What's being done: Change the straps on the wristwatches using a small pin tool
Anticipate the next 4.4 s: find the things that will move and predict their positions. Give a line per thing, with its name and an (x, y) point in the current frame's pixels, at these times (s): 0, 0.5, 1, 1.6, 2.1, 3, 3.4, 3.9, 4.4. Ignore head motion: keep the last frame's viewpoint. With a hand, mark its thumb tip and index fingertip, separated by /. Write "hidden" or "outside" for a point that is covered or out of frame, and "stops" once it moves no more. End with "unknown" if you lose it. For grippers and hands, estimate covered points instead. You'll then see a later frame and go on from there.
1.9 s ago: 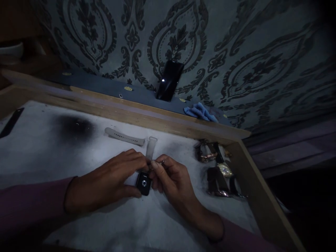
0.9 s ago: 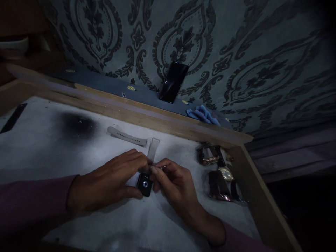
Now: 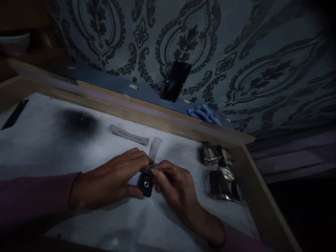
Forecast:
small metal pin tool: (159, 170) (168, 166) (163, 171) (168, 176) (163, 182) (161, 181) (160, 179) (159, 177) (160, 180)
left hand: (145, 192)/(153, 178) (145, 194)/(153, 180) (145, 196)/(156, 181) (147, 195)/(154, 178) (150, 194)/(154, 186) (149, 195)/(155, 187) (150, 195)/(155, 183) (149, 194)/(155, 173) (149, 194)/(154, 183)
right hand: (152, 169)/(151, 176) (160, 165)/(158, 178) (157, 169)/(154, 177) (159, 176)/(160, 179) (160, 180)/(160, 186) (159, 180)/(159, 188) (159, 179)/(158, 187) (156, 177)/(158, 185) (160, 180)/(164, 189)

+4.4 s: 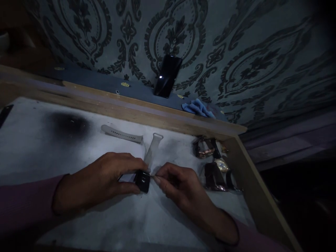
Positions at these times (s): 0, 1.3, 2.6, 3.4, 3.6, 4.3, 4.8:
left hand: (143, 191)/(149, 180) (144, 190)/(150, 183) (143, 190)/(150, 181) (142, 190)/(150, 180) (142, 190)/(151, 181) (144, 187)/(148, 173) (143, 188)/(151, 173)

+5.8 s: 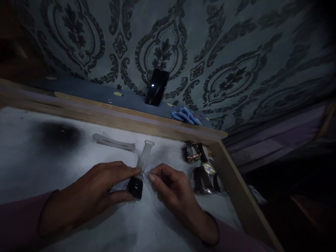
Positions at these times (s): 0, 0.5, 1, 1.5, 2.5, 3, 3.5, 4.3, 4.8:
black smartwatch with grey strap: (135, 187) (136, 186) (135, 186) (134, 187) (133, 188) (133, 188) (136, 187) (129, 177) (134, 192)
small metal pin tool: (147, 175) (146, 175) (156, 175) (158, 176) (154, 171) (162, 165) (162, 169) (157, 202) (137, 188)
left hand: (135, 197)/(147, 177) (137, 197)/(149, 174) (135, 194)/(143, 175) (135, 196)/(142, 176) (133, 194)/(142, 176) (133, 195)/(141, 176) (136, 198)/(144, 195) (132, 180)/(128, 186) (139, 205)/(152, 193)
right hand: (148, 175)/(152, 185) (150, 177)/(152, 186) (158, 176)/(160, 185) (163, 180)/(167, 191) (153, 172)/(154, 176) (154, 159)/(160, 168) (154, 164)/(159, 169) (153, 177)/(158, 179) (137, 186)/(132, 183)

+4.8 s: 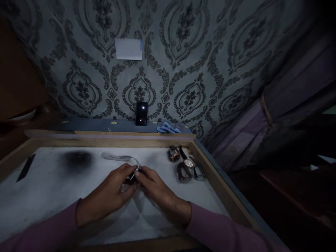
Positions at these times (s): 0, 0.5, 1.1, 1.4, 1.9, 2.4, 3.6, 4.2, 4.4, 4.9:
black smartwatch with grey strap: (132, 177) (131, 180) (132, 180) (130, 180) (134, 176) (133, 187) (131, 185) stops
small metal pin tool: (134, 174) (131, 182) hidden hidden hidden hidden hidden (149, 174) (153, 176) (162, 181)
left hand: (136, 184)/(143, 177) (129, 171)/(135, 169) (130, 177)/(134, 181) (128, 181)/(129, 188) (131, 180)/(131, 182) (121, 200)/(126, 206) (131, 198)/(137, 180) (130, 198)/(136, 182) (128, 199)/(135, 183) (129, 198)/(134, 184)
right hand: (133, 170)/(131, 175) (131, 166)/(130, 185) (129, 174)/(130, 184) (126, 174)/(133, 192) (133, 168)/(141, 181) (130, 183)/(142, 189) (133, 179)/(132, 171) (149, 163)/(147, 165) (156, 173)/(151, 174) (165, 183)/(164, 188)

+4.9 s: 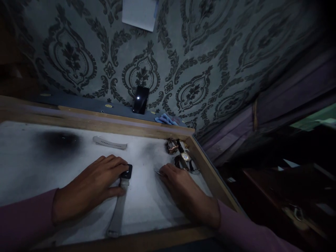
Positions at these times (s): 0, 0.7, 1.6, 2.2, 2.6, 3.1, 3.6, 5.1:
small metal pin tool: (159, 172) (148, 170) stops
left hand: (123, 189)/(130, 174) (127, 183)/(144, 164) (130, 182)/(145, 166) (128, 183)/(141, 168) (129, 183)/(139, 169) (128, 183)/(139, 169) (130, 183)/(139, 169) (131, 183)/(141, 169)
right hand: (162, 175)/(160, 179) (152, 175)/(153, 177) stops

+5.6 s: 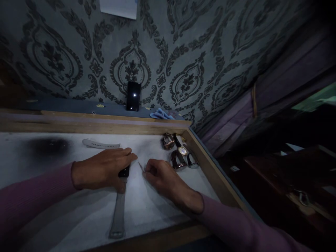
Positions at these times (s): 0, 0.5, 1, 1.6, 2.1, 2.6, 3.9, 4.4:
small metal pin tool: (141, 167) (141, 168) (142, 166) (149, 159) (143, 175) (140, 176) (126, 182) (127, 176)
left hand: (123, 186)/(133, 167) (121, 184)/(136, 165) (121, 185)/(135, 163) (119, 186)/(126, 171) (120, 187)/(124, 172) (120, 187)/(126, 171) (121, 186)/(121, 173) (120, 189)/(121, 173)
right hand: (146, 174)/(148, 177) (146, 174)/(147, 177) (146, 172)/(148, 176) (150, 159)/(155, 161) (146, 172)/(151, 172) (144, 173)/(148, 176) (120, 183)/(127, 189) (122, 170)/(132, 181)

